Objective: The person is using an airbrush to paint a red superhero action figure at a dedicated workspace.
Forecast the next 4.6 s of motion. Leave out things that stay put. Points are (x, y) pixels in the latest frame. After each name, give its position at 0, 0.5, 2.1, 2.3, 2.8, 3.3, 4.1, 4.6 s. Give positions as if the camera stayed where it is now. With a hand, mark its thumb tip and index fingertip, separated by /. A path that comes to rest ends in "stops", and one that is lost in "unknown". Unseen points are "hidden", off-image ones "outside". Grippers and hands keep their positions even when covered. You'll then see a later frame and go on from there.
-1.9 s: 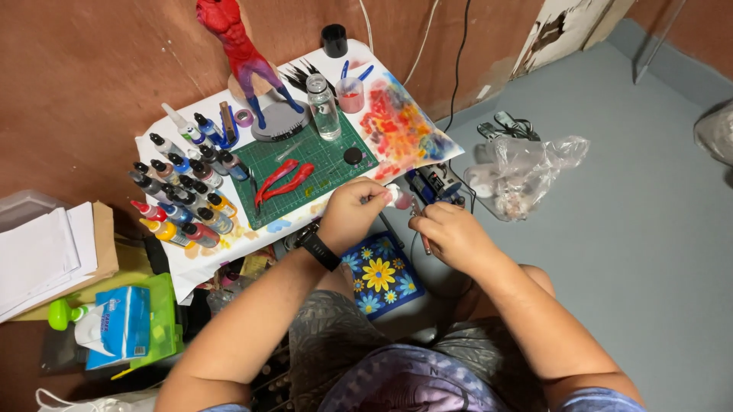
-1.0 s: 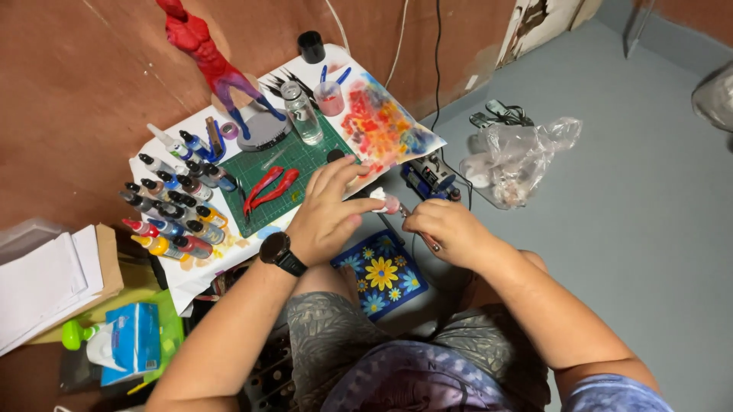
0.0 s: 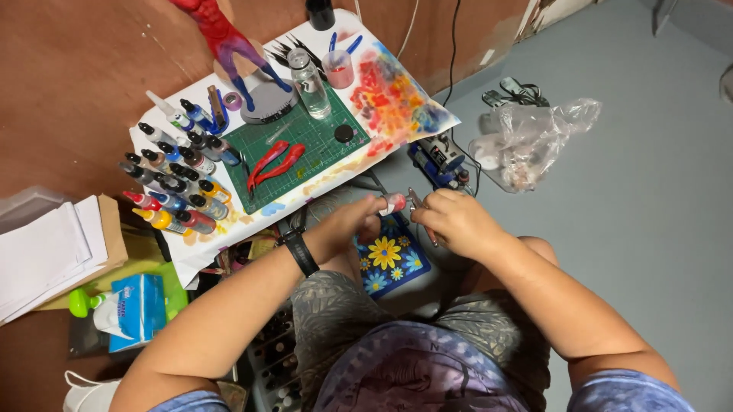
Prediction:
airbrush with clear paint cup: (420, 214) (428, 216) (441, 198) (445, 198) (428, 208) (441, 205) (447, 160) (396, 68)
paint-stained white tissue wad: (389, 205) (392, 211) hidden (403, 178) (399, 191) (367, 176) (385, 167) (387, 219)
left hand: (371, 197)/(400, 203) (389, 235)/(398, 213) (400, 192)/(414, 188) (392, 182)/(403, 183) (392, 205)/(407, 192) (357, 176)/(369, 193) (374, 167)/(384, 165) (377, 217)/(384, 218)
right hand: (421, 215)/(418, 220) (429, 217)/(420, 221) (448, 201)/(446, 194) (442, 203)/(439, 200) (429, 215)/(420, 216) (431, 205)/(429, 206) (439, 162)/(441, 145) (392, 72)/(389, 64)

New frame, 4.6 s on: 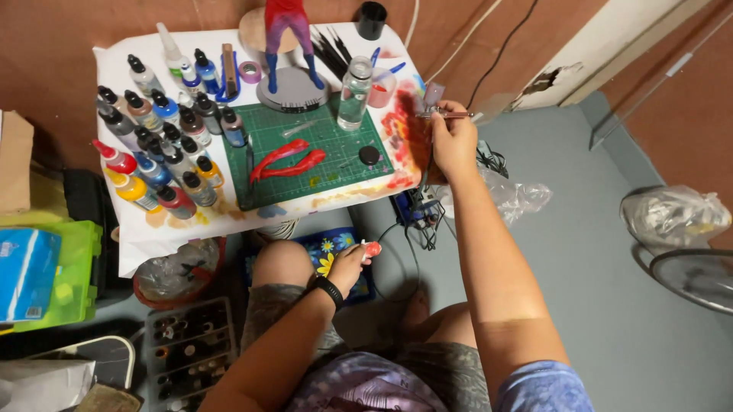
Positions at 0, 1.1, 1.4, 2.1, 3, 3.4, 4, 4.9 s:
airbrush with clear paint cup: (442, 113) (417, 99) (419, 98) (419, 103) (426, 110) (433, 120) (439, 124) (448, 128)
left hand: (362, 247)/(366, 247) (371, 252)/(377, 252) stops
right hand: (438, 116)/(437, 107) (413, 101)/(413, 95) (415, 97)/(416, 93) (414, 103)/(415, 103) (420, 112)/(421, 110) (427, 125)/(425, 119) (432, 129)/(431, 123) (442, 132)/(441, 127)

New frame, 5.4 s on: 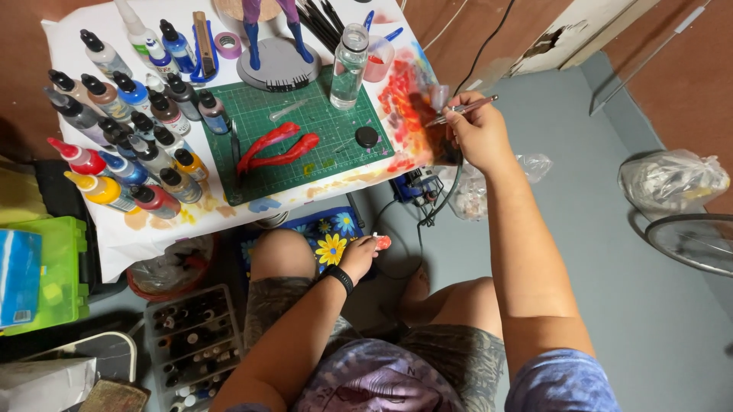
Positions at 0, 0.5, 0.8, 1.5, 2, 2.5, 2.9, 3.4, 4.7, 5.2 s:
airbrush with clear paint cup: (457, 111) (460, 123) (467, 108) (463, 105) (453, 98) (435, 102) (440, 102) (432, 101) stops
right hand: (450, 113)/(449, 108) (451, 129)/(448, 123) (457, 114)/(455, 106) (457, 113)/(459, 97) (447, 105)/(445, 104) (429, 111)/(428, 111) (434, 109)/(431, 107) (426, 109)/(426, 107) stops

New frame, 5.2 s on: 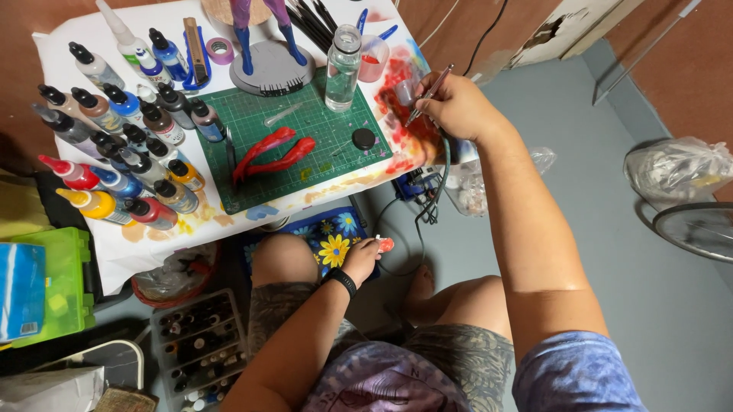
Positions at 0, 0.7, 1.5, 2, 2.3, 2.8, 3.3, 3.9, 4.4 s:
airbrush with clear paint cup: (427, 96) (431, 93) (457, 89) (460, 86) (461, 86) (457, 86) (453, 85) (453, 85) (447, 84)
right hand: (421, 104)/(419, 102) (426, 99)/(423, 97) (453, 96)/(450, 96) (456, 93)/(452, 93) (457, 92)/(454, 93) (453, 93)/(451, 91) (449, 90)/(449, 88) (447, 90)/(446, 88) (442, 88)/(440, 86)

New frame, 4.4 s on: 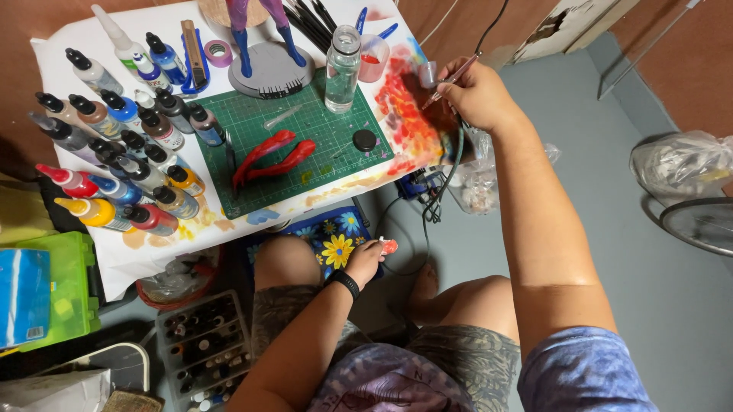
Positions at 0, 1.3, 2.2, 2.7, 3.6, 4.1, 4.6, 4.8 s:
airbrush with clear paint cup: (448, 82) (472, 92) (470, 70) (475, 101) (473, 104) (463, 72) (461, 100) (456, 92)
right hand: (443, 86)/(441, 85) (465, 98)/(465, 95) (463, 74)/(463, 71) (471, 105)/(470, 102) (467, 109)/(467, 106) (454, 77)/(456, 72) (452, 110)/(450, 102) (448, 97)/(446, 90)

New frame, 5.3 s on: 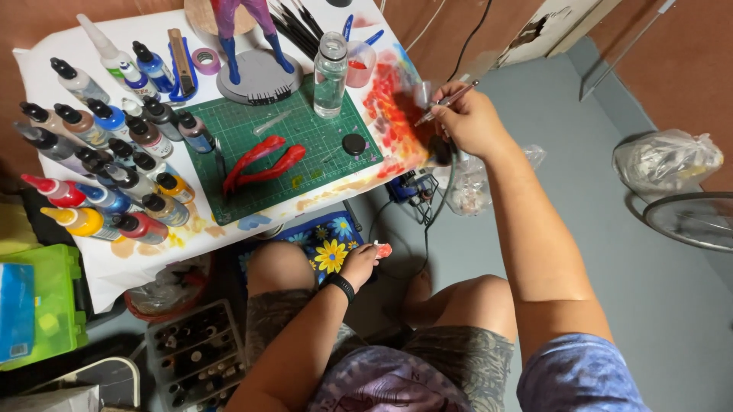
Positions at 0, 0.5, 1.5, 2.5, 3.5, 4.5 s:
airbrush with clear paint cup: (443, 103) (442, 108) (447, 108) (435, 104) (438, 88) (429, 89)
right hand: (435, 110)/(433, 104) (435, 116)/(433, 109) (439, 119)/(438, 115) (426, 116)/(423, 109) (429, 96)/(430, 94) (423, 94)/(424, 94)

